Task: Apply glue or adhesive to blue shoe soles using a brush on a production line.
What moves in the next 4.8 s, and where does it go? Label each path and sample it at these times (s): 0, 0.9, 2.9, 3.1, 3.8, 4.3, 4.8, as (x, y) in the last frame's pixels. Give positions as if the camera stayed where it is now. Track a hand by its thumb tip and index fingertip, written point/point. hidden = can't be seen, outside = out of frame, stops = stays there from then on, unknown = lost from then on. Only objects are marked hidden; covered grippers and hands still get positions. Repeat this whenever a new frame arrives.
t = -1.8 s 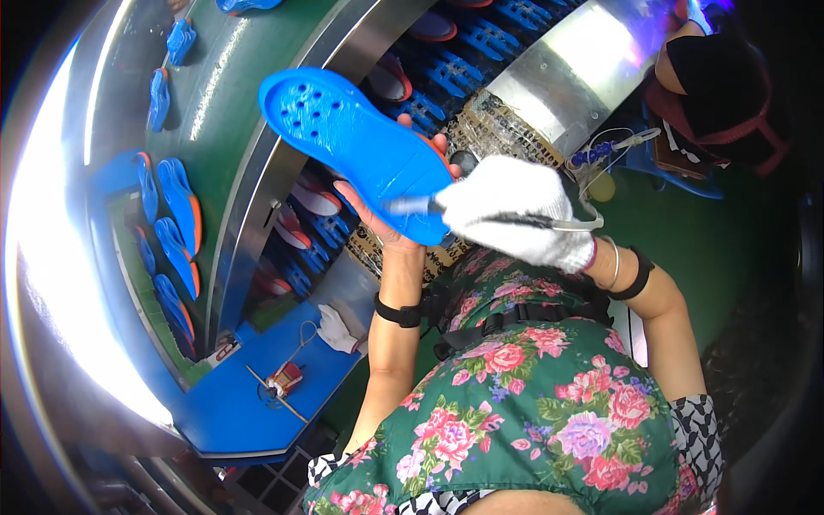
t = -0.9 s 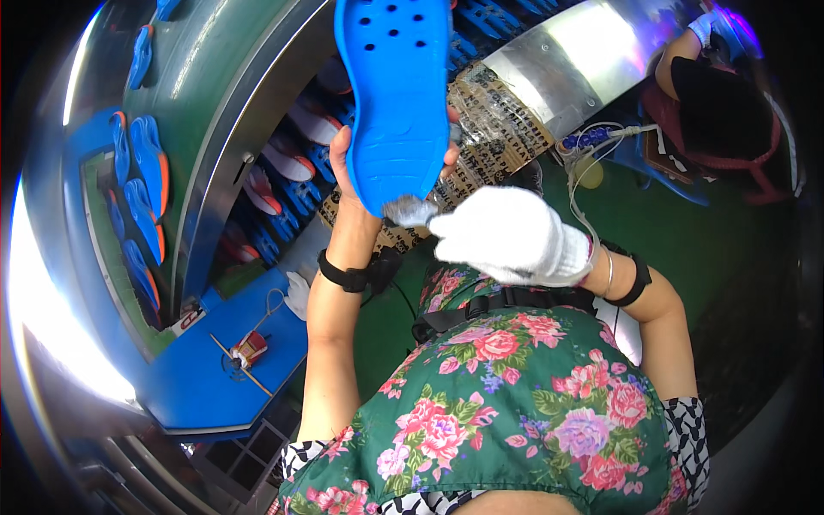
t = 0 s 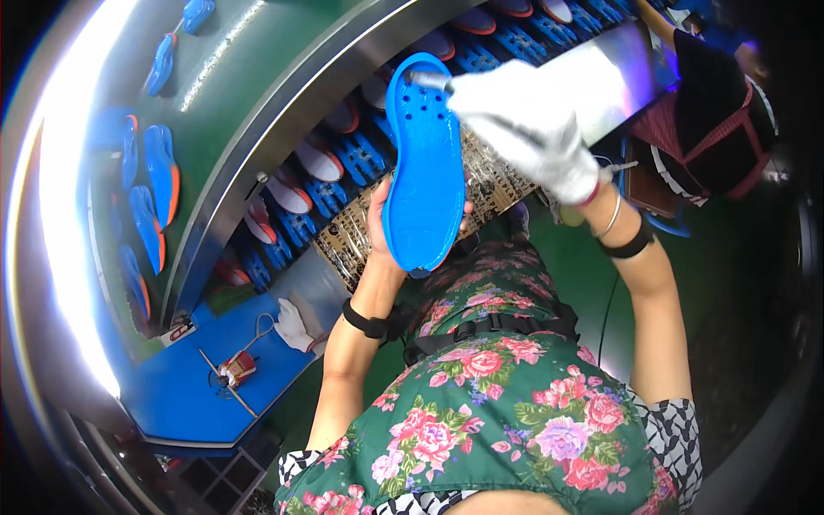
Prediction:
black-handled glue brush: (487, 113) (460, 205) (483, 159) (478, 144) (482, 163) (466, 210) (481, 202)
blue shoe sole with orange trim: (426, 165) (211, 161) (179, 134) stops
blue shoe sole with orange trim: hidden hidden (440, 185) (444, 184) (425, 182) (417, 176) (401, 171)
left hand: (372, 176)/(446, 159) (194, 193)/(221, 129) (364, 173)/(422, 136) (375, 179)/(428, 141) (358, 182)/(409, 142) (353, 189)/(412, 152) (336, 175)/(435, 148)
right hand: (476, 117)/(468, 100) (455, 210)/(450, 200) (476, 180)/(464, 151) (485, 186)/(472, 148) (480, 196)/(464, 168) (466, 229)/(452, 214) (478, 230)/(471, 215)

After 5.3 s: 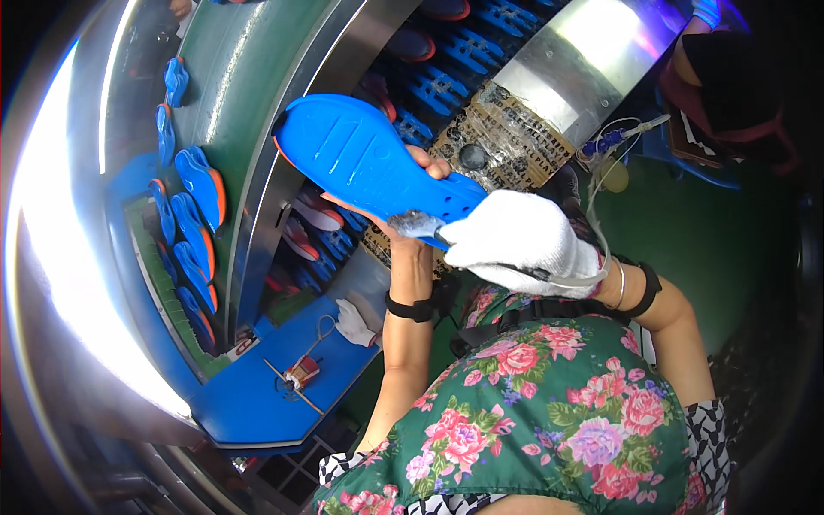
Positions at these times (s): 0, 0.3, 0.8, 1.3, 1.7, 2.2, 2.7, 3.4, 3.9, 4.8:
black-handled glue brush: (470, 245) (487, 248) (517, 254) (505, 258) (510, 257) (533, 169) (530, 177) (489, 173) (493, 161) (527, 186)
blue shoe sole with orange trim: (376, 170) (379, 170) (401, 165) (449, 165) (463, 169) (481, 173) (458, 157) (456, 153) (424, 130) (398, 118)
left hand: (324, 202)/(395, 138) (322, 203)/(384, 134) (327, 178)/(413, 129) (367, 143)/(469, 133) (393, 131)/(469, 132) (455, 171)/(486, 162) (408, 200)/(478, 145) (435, 182)/(479, 144) (399, 156)/(458, 103) (361, 150)/(441, 79)
right hand: (473, 261)/(460, 254) (486, 261)/(477, 252) (501, 269)/(496, 257) (507, 282)/(496, 275) (505, 267)/(494, 261) (524, 179)/(516, 165) (524, 189)/(516, 170) (500, 187)/(477, 163) (499, 183)/(486, 159) (515, 217)/(506, 201)

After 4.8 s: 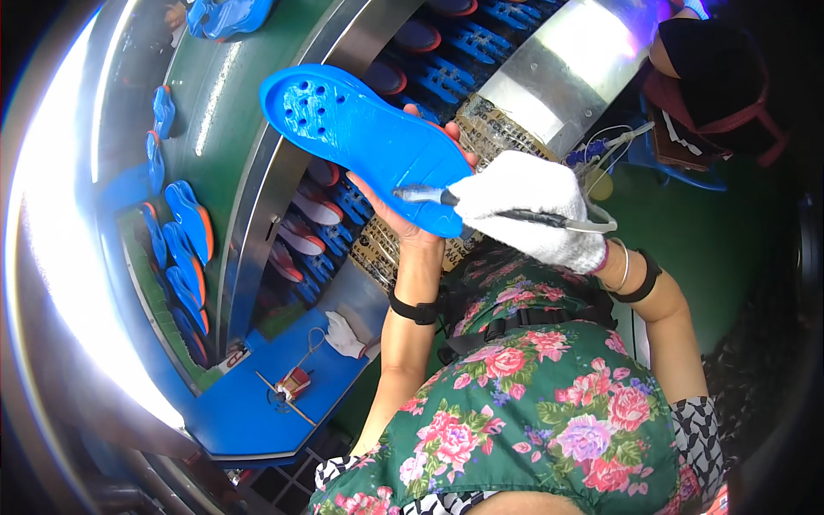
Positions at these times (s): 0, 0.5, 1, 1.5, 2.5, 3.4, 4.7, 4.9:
black-handled glue brush: (483, 206) (479, 246) (487, 219) (484, 233) (485, 152) (491, 166) (432, 181) (400, 190)
blue shoe sole with orange trim: (371, 148) (387, 140) (419, 138) (449, 141) (329, 212) (194, 193) stops
blue shoe sole with orange trim: (237, 15) (237, 15) (237, 15) (237, 15) (237, 15) hidden (320, 195) (353, 204)
left hand: (339, 177)/(409, 110) (345, 172)/(420, 114) (355, 164)/(449, 125) (385, 150)/(452, 136) (299, 298)/(358, 182) (303, 22)/(243, 31) (352, 202)/(348, 174) (386, 232)/(377, 170)
right hand: (473, 234)/(463, 221) (478, 258)/(469, 248) (485, 238)/(479, 231) (488, 254)/(474, 244) (494, 167)/(483, 149) (485, 174)/(475, 160) (454, 184)/(433, 165) (409, 202)/(391, 183)

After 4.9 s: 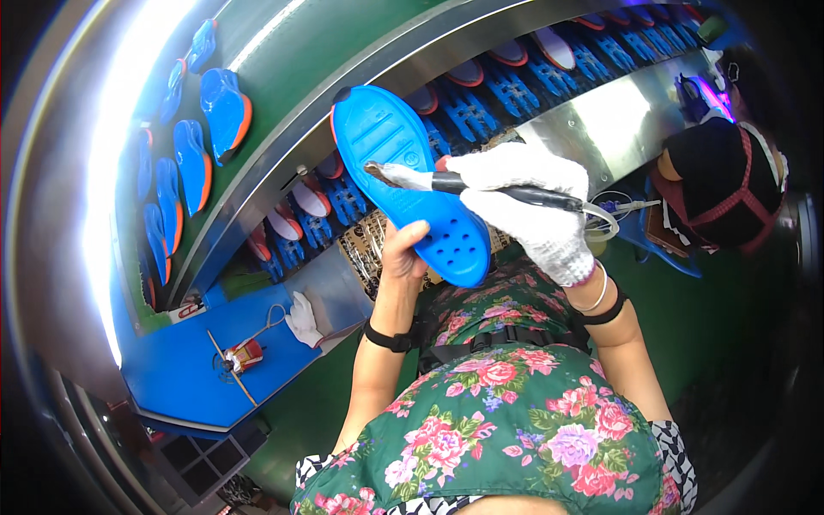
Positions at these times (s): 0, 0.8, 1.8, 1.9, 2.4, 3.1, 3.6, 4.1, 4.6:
black-handled glue brush: (474, 185) (493, 175) (493, 229) (491, 228) (487, 253) (507, 272) (515, 271) (511, 287) (553, 224)
blue shoe sole with orange trim: (406, 184) (460, 197) (430, 193) (427, 191) (424, 165) (431, 174) (474, 168) (482, 187) (483, 209)
left hand: (420, 222)/(420, 163) (392, 197)/(447, 165) (363, 206)/(430, 179) (357, 197)/(434, 174) (350, 192)/(448, 168) (348, 185)/(441, 166) (380, 146)/(476, 152) (407, 143)/(490, 171) (465, 207)/(486, 207)
right hand: (476, 199)/(469, 176) (496, 207)/(485, 181) (486, 248)/(481, 236) (489, 244)/(484, 230) (485, 269)/(480, 251) (504, 279)/(504, 269) (508, 285)/(505, 272) (506, 296)/(498, 289) (531, 227)/(530, 213)

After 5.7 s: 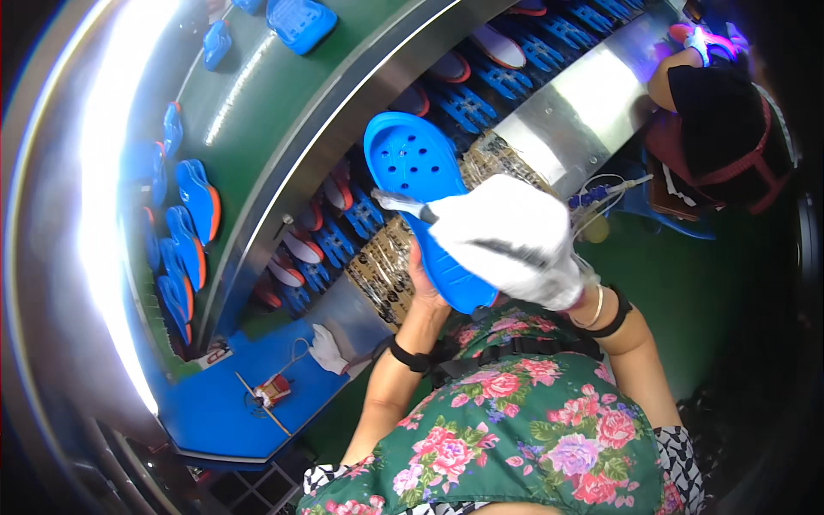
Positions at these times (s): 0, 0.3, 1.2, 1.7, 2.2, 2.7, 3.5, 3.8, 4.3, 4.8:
black-handled glue brush: (457, 229) (451, 235) (470, 255) (492, 251) (485, 275) (490, 299) (490, 195) (480, 203) (497, 211) (518, 207)
blue shoe sole with orange trim: (431, 209) (417, 196) (391, 171) (403, 171) (435, 180) (439, 175) (334, 222) (224, 184) (208, 163) (208, 163)
blue shoe sole with orange trim: (301, 22) (301, 22) (301, 22) (301, 22) (301, 22) (301, 22) (301, 22) (301, 22) (301, 22) (281, 105)
left hand: (412, 237)/(445, 201) (386, 224)/(446, 182) (353, 199)/(427, 141) (355, 200)/(434, 152) (377, 202)/(460, 165) (376, 202)/(467, 156) (295, 307)/(359, 196) (203, 246)/(241, 159) (290, 73)/(265, 77) (293, 154)/(276, 164)
right hand: (462, 237)/(448, 222) (460, 245)/(451, 230) (466, 275)/(455, 265) (483, 269)/(479, 253) (487, 295)/(475, 289) (486, 311)/(478, 304) (497, 218)/(488, 201) (480, 209)/(468, 194) (490, 219)/(482, 206) (520, 211)/(511, 196)

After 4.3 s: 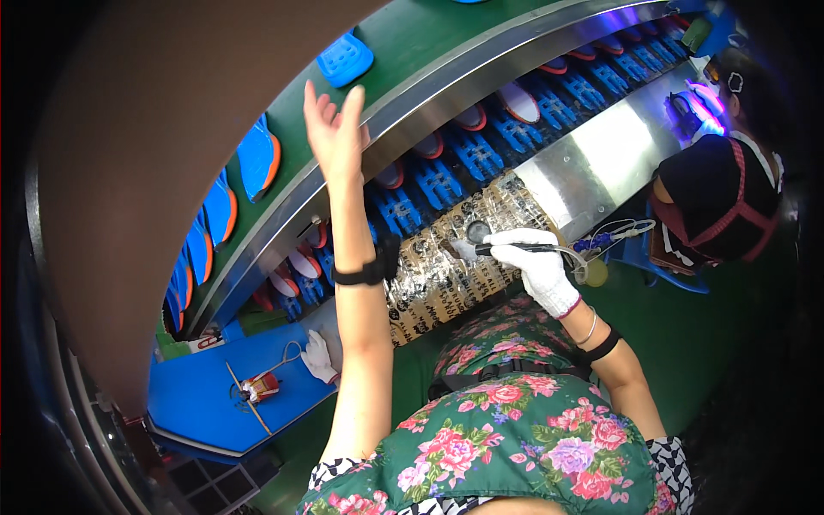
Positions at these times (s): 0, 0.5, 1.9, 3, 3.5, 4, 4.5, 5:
black-handled glue brush: (505, 247) (523, 245) (479, 244) (490, 266) (470, 298) (498, 284) (487, 319) (501, 301)
blue shoe sole with orange trim: (344, 58) (339, 120) (459, 238) (425, 232) (400, 220) (403, 222) (439, 213) (462, 225)
left hand: (348, 92)/(317, 87) (337, 166)/(319, 172) (401, 248)/(448, 210) (359, 245)/(457, 229) (342, 244)/(430, 205) (342, 234)/(422, 195) (371, 196)/(465, 197) (400, 188)/(478, 200)
right hand: (498, 253)/(492, 241) (525, 250)/(518, 236) (495, 265)/(476, 232) (486, 288)/(481, 280) (477, 312)/(467, 304) (491, 305)/(487, 295) (489, 337)/(475, 330) (496, 312)/(491, 304)

